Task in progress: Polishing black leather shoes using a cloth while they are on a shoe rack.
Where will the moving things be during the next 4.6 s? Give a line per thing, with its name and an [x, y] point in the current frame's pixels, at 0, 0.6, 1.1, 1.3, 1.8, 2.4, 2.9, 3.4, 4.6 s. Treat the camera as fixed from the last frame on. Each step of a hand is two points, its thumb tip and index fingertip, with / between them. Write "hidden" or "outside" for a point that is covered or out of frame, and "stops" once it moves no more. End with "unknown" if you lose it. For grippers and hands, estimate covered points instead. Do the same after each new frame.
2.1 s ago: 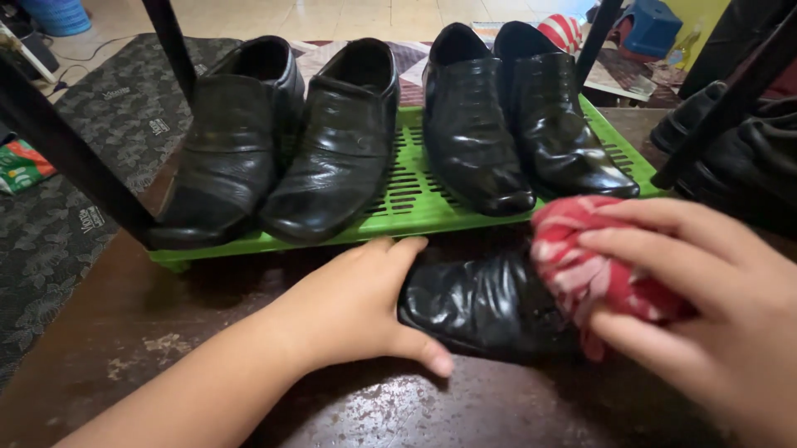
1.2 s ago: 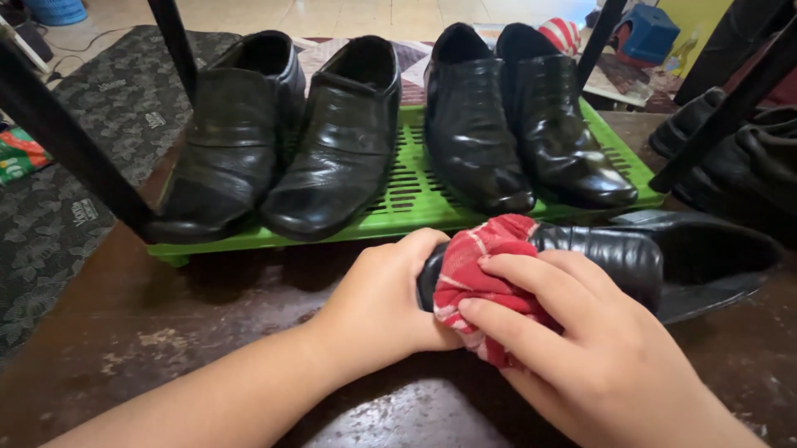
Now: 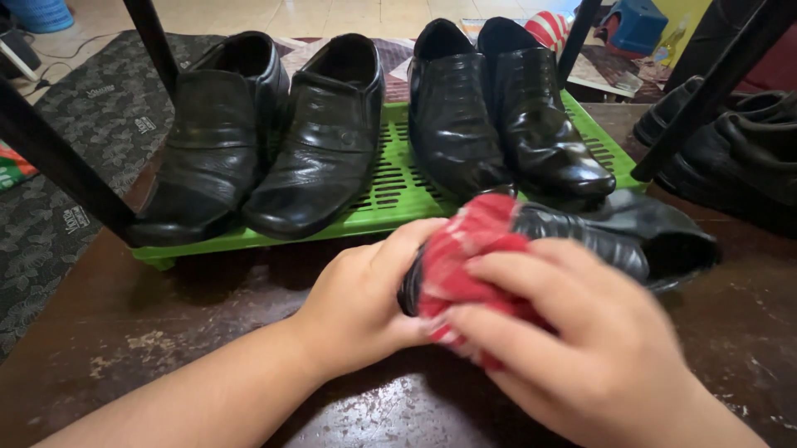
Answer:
black leather loafer with metal buckle: [573, 249] [567, 248] [570, 245] [535, 259] [536, 267] [539, 270] [532, 265] [538, 263] [533, 258]
red and white striped cloth: [476, 276] [476, 271] [486, 270] [581, 250] [593, 264] [606, 272] [620, 289] [640, 280] [641, 251]
left hand: [456, 327]/[447, 219] [445, 319]/[440, 219] [449, 314]/[454, 203] [445, 313]/[463, 220] [442, 312]/[468, 249] [436, 308]/[457, 253] [427, 300]/[447, 237] [425, 304]/[447, 239] [428, 301]/[443, 230]
right hand: [470, 347]/[456, 308] [470, 341]/[459, 304] [496, 345]/[464, 297] [586, 282]/[574, 221] [613, 299]/[581, 235] [644, 300]/[594, 243] [659, 341]/[614, 297] [671, 326]/[638, 268] [618, 305]/[634, 229]

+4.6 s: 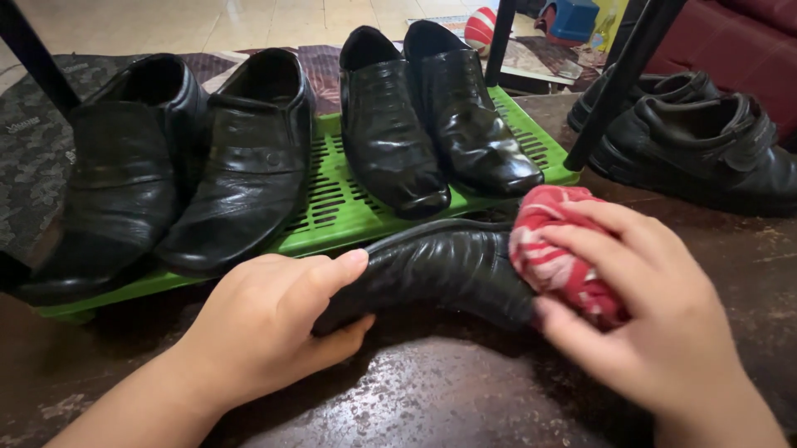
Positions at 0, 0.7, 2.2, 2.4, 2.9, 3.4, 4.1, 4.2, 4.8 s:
red and white striped cloth: [563, 253] [592, 253] [571, 267] [599, 257] [580, 264] [575, 272] [594, 261] [616, 257] [621, 257]
right hand: [548, 309]/[553, 231] [599, 275]/[597, 211] [578, 311]/[565, 240] [609, 276]/[606, 213] [592, 300]/[581, 233] [592, 317]/[573, 246] [603, 286]/[597, 217] [625, 265]/[630, 211] [626, 261]/[634, 206]

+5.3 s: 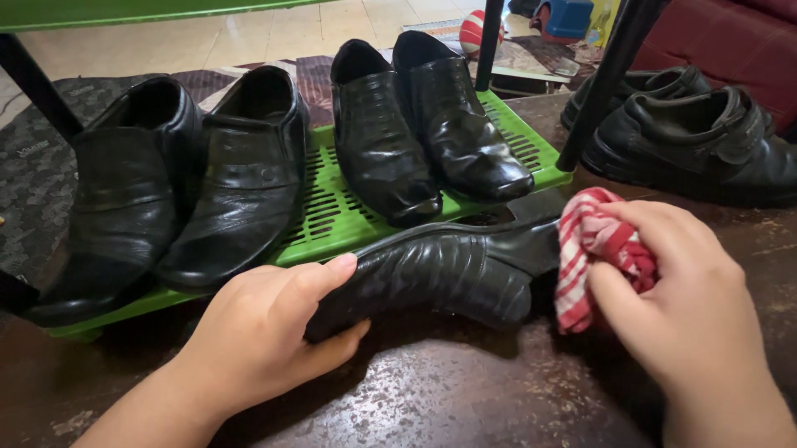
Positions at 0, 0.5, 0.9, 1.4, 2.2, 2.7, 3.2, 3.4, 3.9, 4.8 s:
black leather loafer with metal buckle: [451, 273] [450, 272] [448, 273] [450, 271] [424, 282] [439, 263] [443, 269] [441, 269] [437, 265] [437, 272]
red and white striped cloth: [600, 255] [575, 244] [583, 245] [576, 245] [447, 242] [364, 267] [369, 266] [407, 279] [387, 329] [417, 276]
left hand: [359, 330]/[349, 261] [357, 332]/[348, 258] [359, 332]/[350, 257] [360, 332]/[349, 254] [356, 328]/[342, 253] [354, 331]/[316, 235] [359, 327]/[316, 234] [357, 328]/[320, 235] [343, 434]/[323, 236] [360, 402]/[345, 251]
right hand: [603, 265]/[611, 207] [570, 292]/[582, 217] [576, 270]/[617, 213] [585, 273]/[605, 218] [468, 294]/[427, 245] [393, 325]/[337, 287] [399, 324]/[352, 291] [454, 344]/[407, 316] [435, 387]/[390, 381] [462, 311]/[406, 266]

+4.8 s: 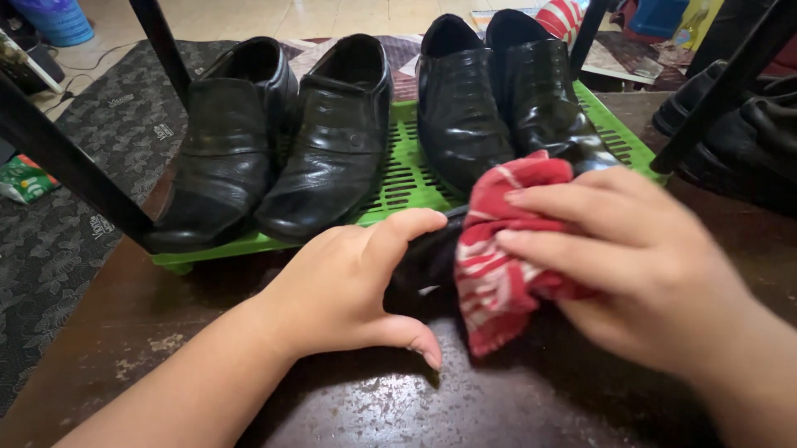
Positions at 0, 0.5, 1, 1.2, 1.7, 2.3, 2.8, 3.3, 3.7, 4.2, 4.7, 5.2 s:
black leather loafer with metal buckle: [529, 249] [506, 245] [543, 272] [568, 263] [551, 263] [548, 242] [548, 236] [546, 233] [545, 234] [545, 234] [555, 230] [564, 233]
red and white striped cloth: [513, 249] [572, 259] [631, 269] [686, 278] [584, 313] [600, 278] [654, 265] [665, 260] [694, 250] [696, 249] [688, 234] [694, 238]
left hand: [437, 362]/[436, 218] [405, 290]/[457, 227] [421, 344]/[464, 274] [468, 357]/[456, 263] [457, 330]/[427, 269] [438, 284]/[409, 275] [434, 282]/[417, 277] [429, 278]/[407, 276] [430, 280]/[414, 276] [427, 279]/[413, 276] [443, 292]/[456, 225] [463, 300]/[482, 256]
right hand: [552, 290]/[508, 236] [569, 299]/[599, 236] [631, 331]/[665, 298] [637, 332]/[728, 275] [596, 386]/[584, 323] [618, 363]/[604, 296] [669, 329]/[655, 248] [668, 329]/[660, 246] [693, 306]/[698, 230] [702, 299]/[715, 221] [703, 253]/[691, 189] [721, 227]/[713, 176]

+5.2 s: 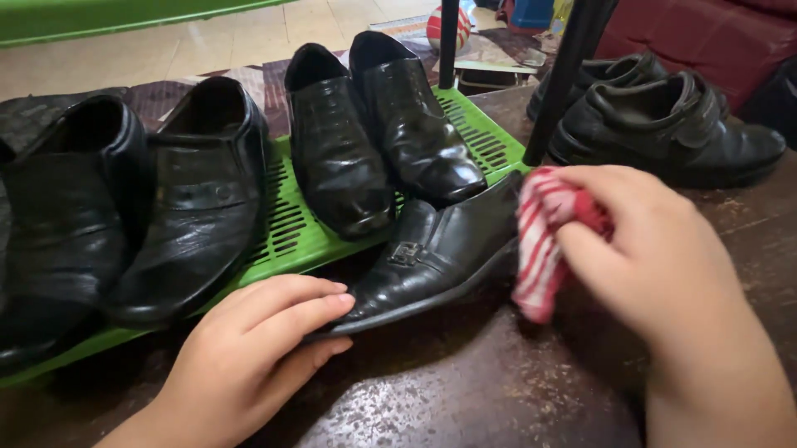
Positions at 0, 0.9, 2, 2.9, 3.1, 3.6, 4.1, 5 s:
black leather loafer with metal buckle: [430, 259] [447, 326] [439, 323] [442, 338] [442, 334] stops
red and white striped cloth: [554, 236] [504, 264] [475, 314] [490, 353] [516, 335] [475, 356] [470, 344] [491, 346]
left hand: [341, 352]/[346, 303] [376, 428]/[355, 271] [376, 401]/[358, 278] [362, 422]/[371, 290] [361, 423]/[372, 290] [362, 417]/[369, 285] [365, 415]/[368, 284] [366, 408]/[368, 284]
right hand: [572, 223]/[559, 173] [539, 334]/[493, 281] [481, 329]/[471, 329] [503, 352]/[457, 362] [536, 343]/[481, 358] [477, 363]/[443, 369] [487, 362]/[474, 353] [512, 353]/[506, 351]

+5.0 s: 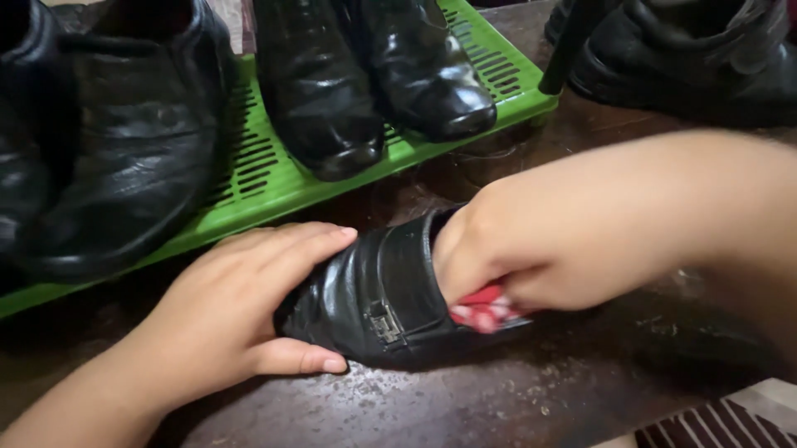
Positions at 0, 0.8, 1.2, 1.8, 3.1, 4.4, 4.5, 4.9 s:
black leather loafer with metal buckle: [423, 289] [430, 290] [433, 283] [421, 264] [399, 238] [397, 239] [398, 240] [404, 254]
red and white striped cloth: [483, 307] [557, 281] [544, 268] [526, 248] [440, 297] [446, 288] [457, 289] [528, 214]
left hand: [339, 370]/[343, 234] [339, 370]/[344, 232] [335, 366]/[336, 229] [332, 355]/[331, 247] [337, 350]/[342, 254] [333, 351]/[335, 246] [338, 354]/[338, 245] [336, 351]/[330, 241]
right hand: [508, 317]/[500, 314] [619, 270]/[550, 287] unknown

